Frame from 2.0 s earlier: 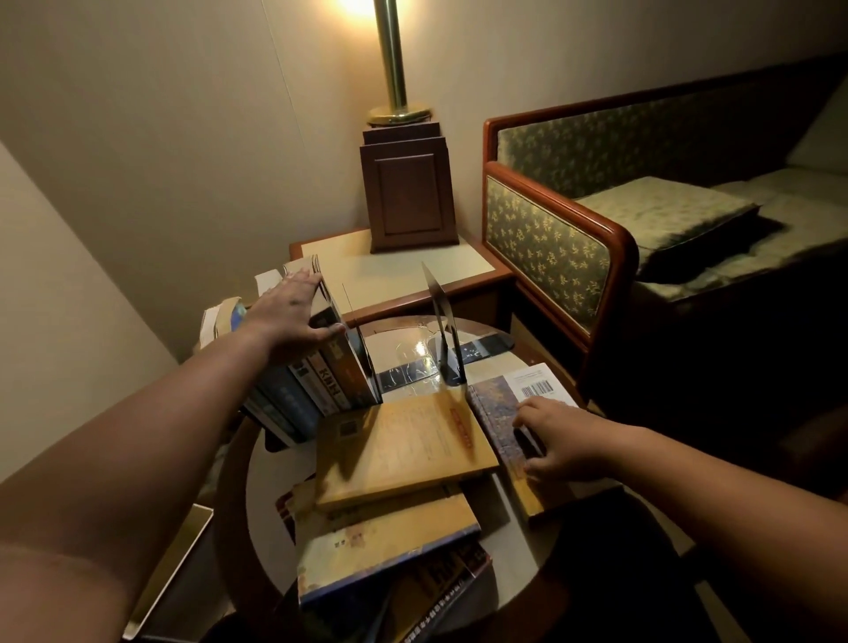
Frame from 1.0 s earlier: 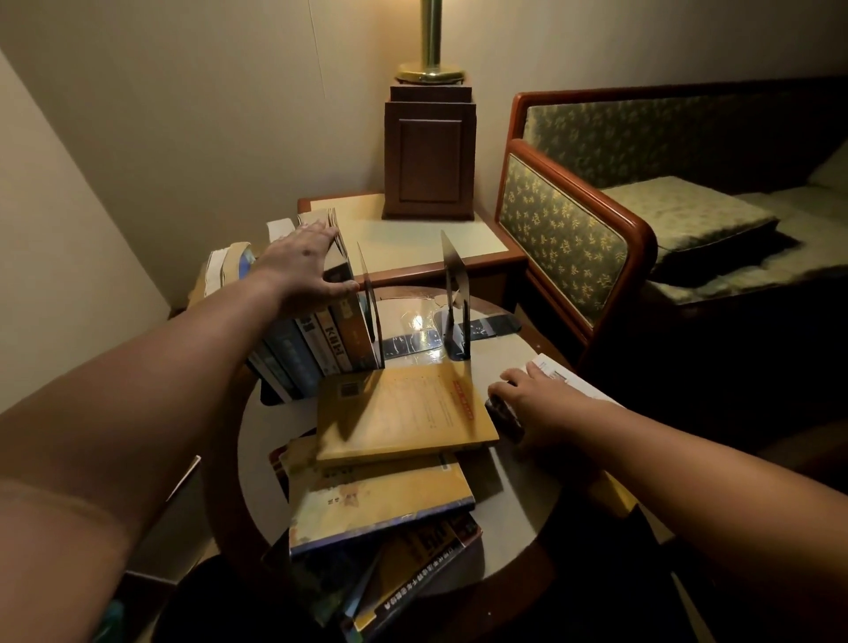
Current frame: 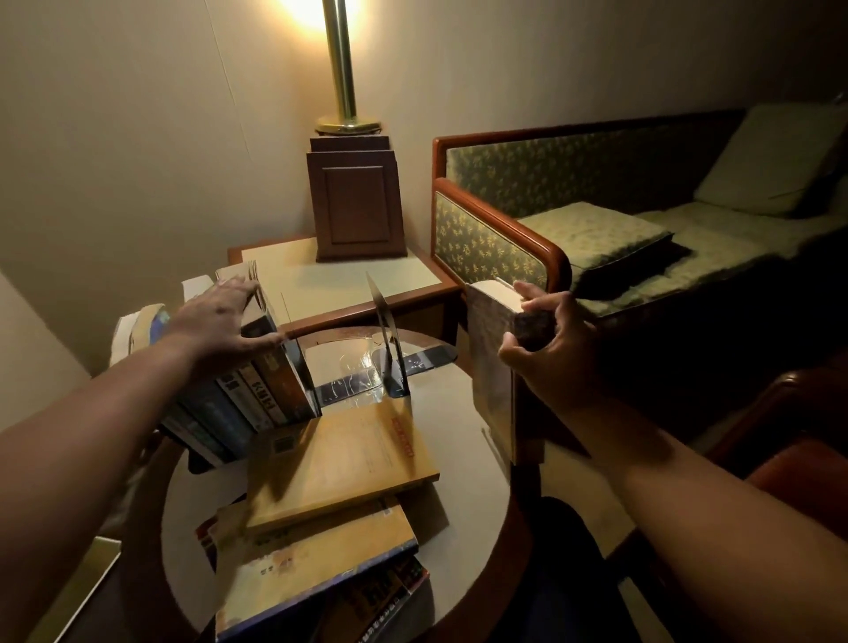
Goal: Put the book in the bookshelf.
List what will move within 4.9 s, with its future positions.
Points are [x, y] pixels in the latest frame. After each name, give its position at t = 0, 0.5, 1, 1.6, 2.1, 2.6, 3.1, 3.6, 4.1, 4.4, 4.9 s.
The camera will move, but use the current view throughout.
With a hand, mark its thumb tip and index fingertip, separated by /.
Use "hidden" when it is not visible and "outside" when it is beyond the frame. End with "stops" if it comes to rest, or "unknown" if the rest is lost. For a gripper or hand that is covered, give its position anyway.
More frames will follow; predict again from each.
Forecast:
dark brown book with barcode label: [501, 369] [464, 395] [456, 385] [334, 325] [310, 344] [309, 335] [318, 350] [321, 363] [317, 356] [322, 369] [322, 369]
mustard yellow book with red stamp: [339, 461] [339, 461] [339, 461] [339, 461] [339, 461] [339, 461] [339, 461] [339, 461] [339, 461] [335, 456] [399, 447]
left hand: [282, 336]/[254, 277] [282, 337]/[255, 278] [280, 336]/[252, 276] [281, 336]/[251, 275] [282, 336]/[256, 276] [281, 336]/[257, 277] [319, 314]/[316, 274] [324, 319]/[316, 279] [328, 325]/[315, 280] stops
right hand: [504, 334]/[527, 302] [468, 383]/[470, 320] [468, 353]/[465, 303] [339, 298]/[341, 273] [295, 292]/[309, 301] [327, 281]/[318, 295] [326, 318]/[308, 315] [322, 337]/[310, 339] [329, 369]/[348, 347] [358, 499]/[340, 439] [424, 467]/[451, 419]

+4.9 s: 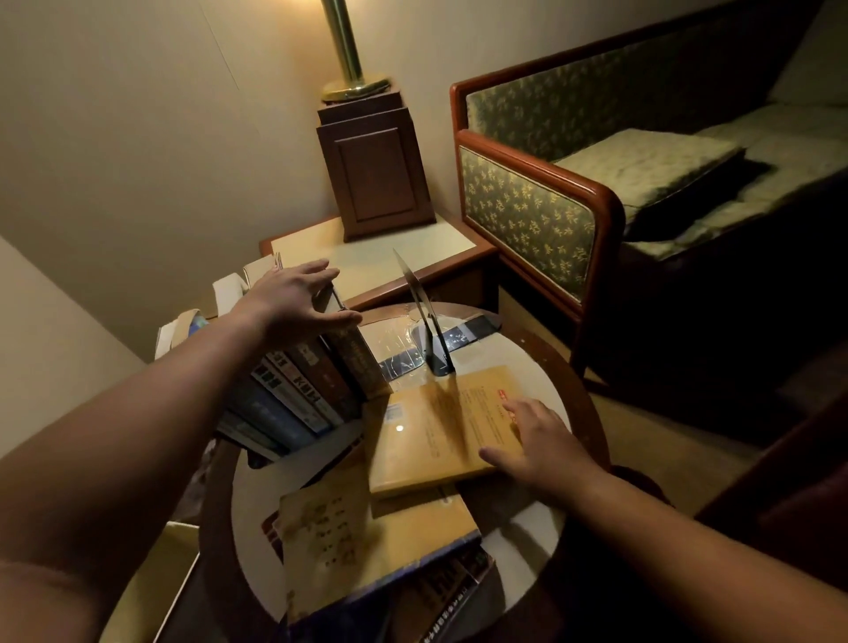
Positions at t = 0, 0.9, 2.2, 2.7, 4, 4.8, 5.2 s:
mustard yellow book with red stamp: [448, 428] [448, 423] [466, 380] [419, 355] [364, 327] [353, 318] [346, 310]
left hand: [357, 312]/[339, 265] [356, 310]/[338, 265] [357, 313]/[340, 264] [354, 307]/[339, 263] [344, 313]/[327, 241] [346, 310]/[327, 241] [346, 303]/[342, 242]
right hand: [477, 449]/[501, 394] [494, 426]/[522, 391] [497, 366]/[467, 305] [441, 337]/[420, 271] [372, 302]/[343, 316] [357, 293]/[347, 290] [349, 294]/[344, 291]

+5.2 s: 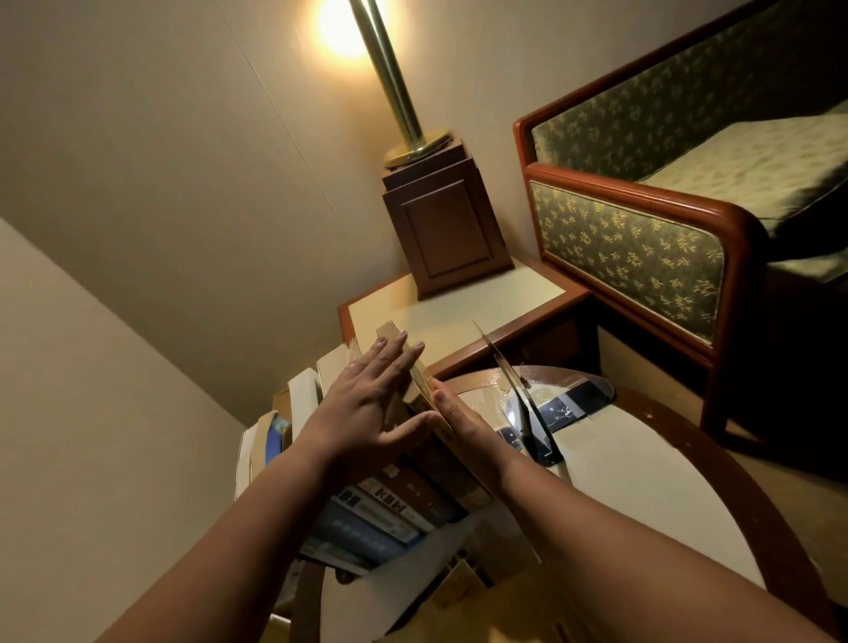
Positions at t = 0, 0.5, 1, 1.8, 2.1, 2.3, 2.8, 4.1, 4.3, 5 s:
mustard yellow book with red stamp: [431, 404] [448, 427] [464, 449] stops
pale yellow book with blue spine: [484, 613] [484, 613] outside [645, 534] [647, 538] [643, 522] [637, 499] [498, 417] [479, 413] [458, 413]
right hand: [432, 387]/[426, 374] [443, 401]/[429, 415] outside/[465, 616] outside/[630, 580] outside/[552, 591] outside/[531, 587] [570, 516]/[539, 465] [496, 398]/[468, 345] [454, 397]/[440, 357] [471, 402]/[455, 400]

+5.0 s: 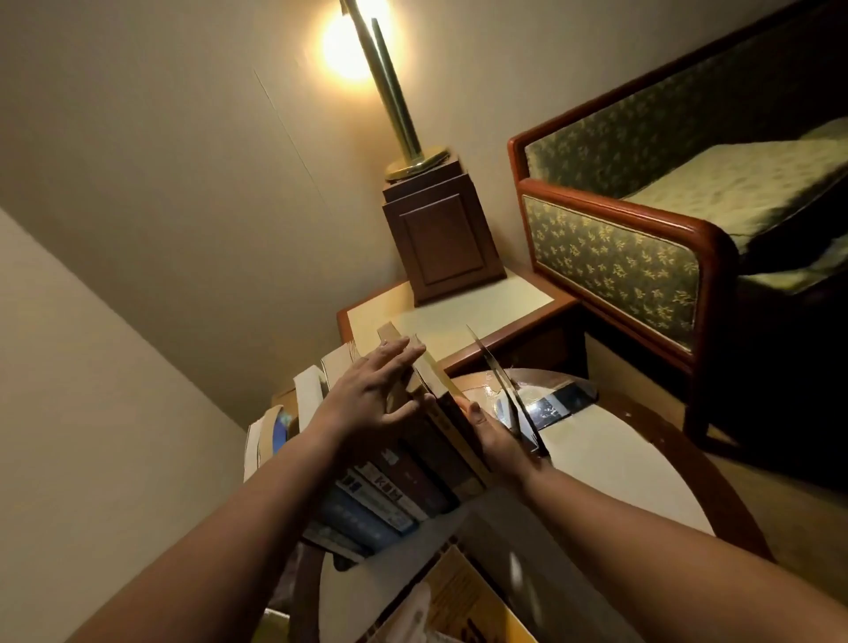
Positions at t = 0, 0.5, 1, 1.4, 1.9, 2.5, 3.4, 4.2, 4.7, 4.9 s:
pale yellow book with blue spine: [452, 411] [458, 414] [461, 415] [464, 424] [472, 440] stops
orange and black book with Chinese title: [457, 610] [457, 610] [457, 610] [457, 610] [457, 610] [457, 610] [457, 610] outside stops
small book with waterfall cover: outside outside outside outside outside [570, 625] [648, 545] [661, 531] stops
small light blue and white book: outside outside outside outside outside outside [562, 593] [578, 602] stops
left hand: [428, 399]/[422, 340] [446, 398]/[443, 365] [441, 395]/[437, 368] stops
right hand: [463, 398]/[449, 397] [465, 406]/[454, 396] [464, 405]/[447, 413] [481, 471]/[469, 452] outside [601, 638]/[556, 549] [602, 629]/[548, 580] outside/[516, 642] outside/[523, 620] outside/[528, 639]

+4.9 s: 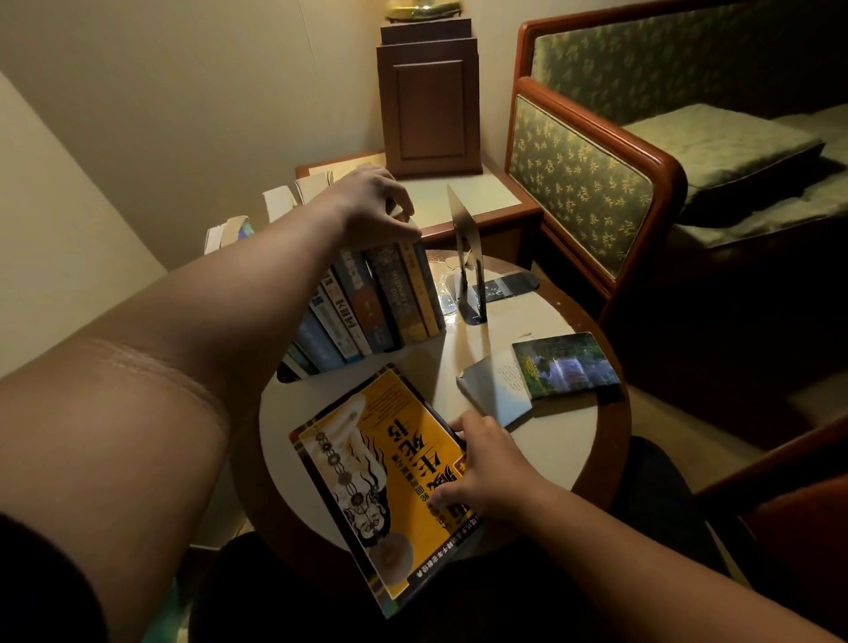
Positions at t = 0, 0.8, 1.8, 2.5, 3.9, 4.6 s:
orange and black book with Chinese title: [388, 481] [494, 414] [559, 362] [571, 298] [552, 313] [483, 317]
right hand: [426, 496]/[444, 429] [529, 361]/[499, 333] [560, 278]/[547, 246] [519, 210]/[501, 200] [536, 275]/[561, 217] [502, 277]/[505, 240]

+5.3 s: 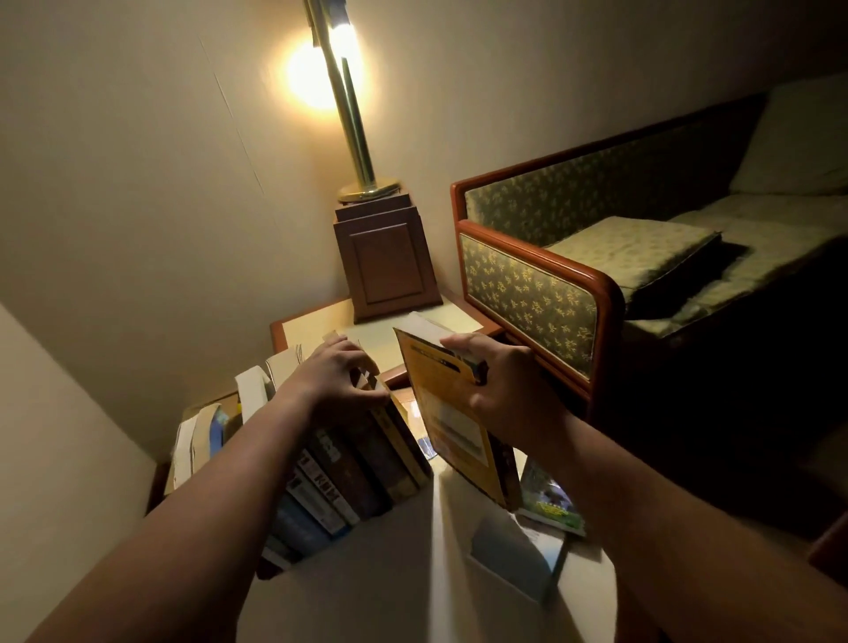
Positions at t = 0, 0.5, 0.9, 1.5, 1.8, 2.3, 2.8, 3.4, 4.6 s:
orange and black book with Chinese title: [457, 414] [420, 407] [407, 402] [401, 407] [396, 403] [396, 403] [398, 402] [412, 413] [412, 413]
small book with waterfall cover: [554, 497] [554, 497] [554, 497] [554, 497] [554, 497] [554, 497] [554, 497] [550, 497] [566, 476]
left hand: [387, 392]/[378, 371] [391, 393]/[380, 372] [383, 397]/[369, 329] [386, 394]/[372, 335] [386, 391]/[374, 334] [385, 397]/[375, 335] [398, 382]/[386, 326] stops
right hand: [456, 378]/[444, 330] [415, 389]/[412, 346] [387, 419]/[400, 384] [427, 393]/[404, 394] [420, 378]/[398, 372] [420, 391]/[400, 387] [423, 398]/[412, 401] [514, 484]/[520, 468] [565, 486]/[586, 433]

